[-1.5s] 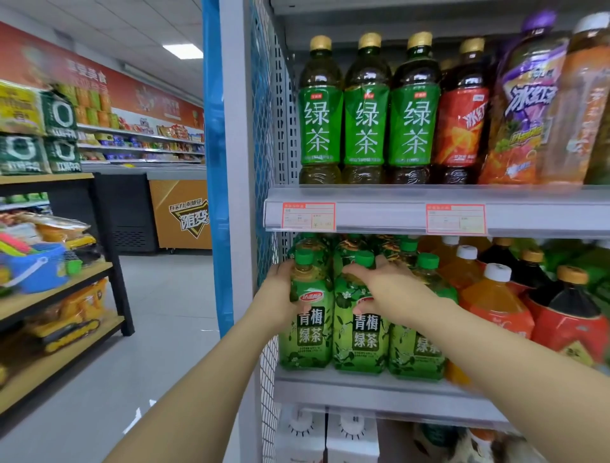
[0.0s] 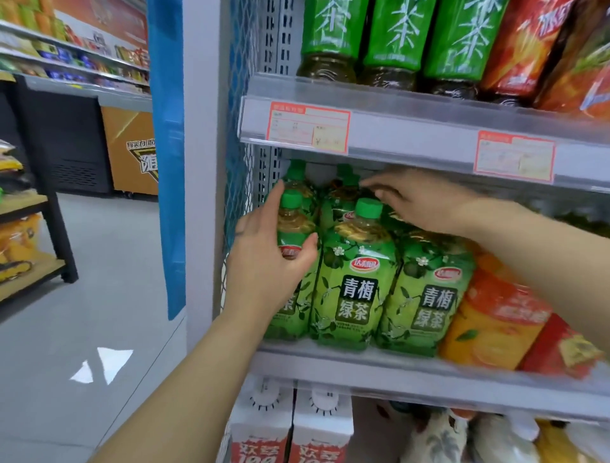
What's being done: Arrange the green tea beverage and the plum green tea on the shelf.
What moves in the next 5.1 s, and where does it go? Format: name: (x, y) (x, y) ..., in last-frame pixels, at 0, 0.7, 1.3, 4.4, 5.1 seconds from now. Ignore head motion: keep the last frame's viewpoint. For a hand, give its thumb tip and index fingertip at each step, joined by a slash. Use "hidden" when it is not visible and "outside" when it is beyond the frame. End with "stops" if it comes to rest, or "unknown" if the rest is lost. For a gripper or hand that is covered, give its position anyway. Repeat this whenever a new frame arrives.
right hand: (373, 190)/(356, 176) (345, 191)/(339, 175) (323, 183)/(313, 170) (347, 186)/(336, 176) (350, 185)/(336, 169)

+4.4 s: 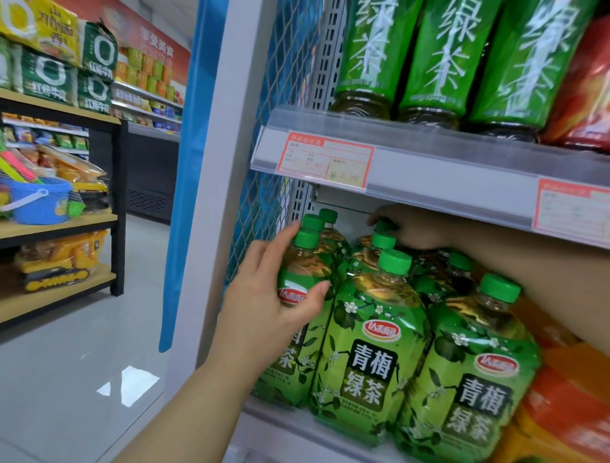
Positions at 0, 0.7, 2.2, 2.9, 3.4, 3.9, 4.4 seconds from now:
plum green tea bottle: (294, 320) (291, 319) (287, 321) (290, 321) (287, 317) (281, 318) (285, 314)
left hand: (328, 288)/(307, 219) (327, 288)/(302, 216) (343, 244)/(309, 238) (333, 291)/(277, 227) (328, 337)/(279, 257) (409, 368)/(398, 281) (413, 364)/(399, 284)
right hand: (380, 235)/(369, 223) (383, 235)/(370, 216) (362, 333)/(398, 230) (373, 349)/(408, 251) (375, 398)/(430, 332) (441, 396)/(473, 305) (438, 399)/(472, 311)

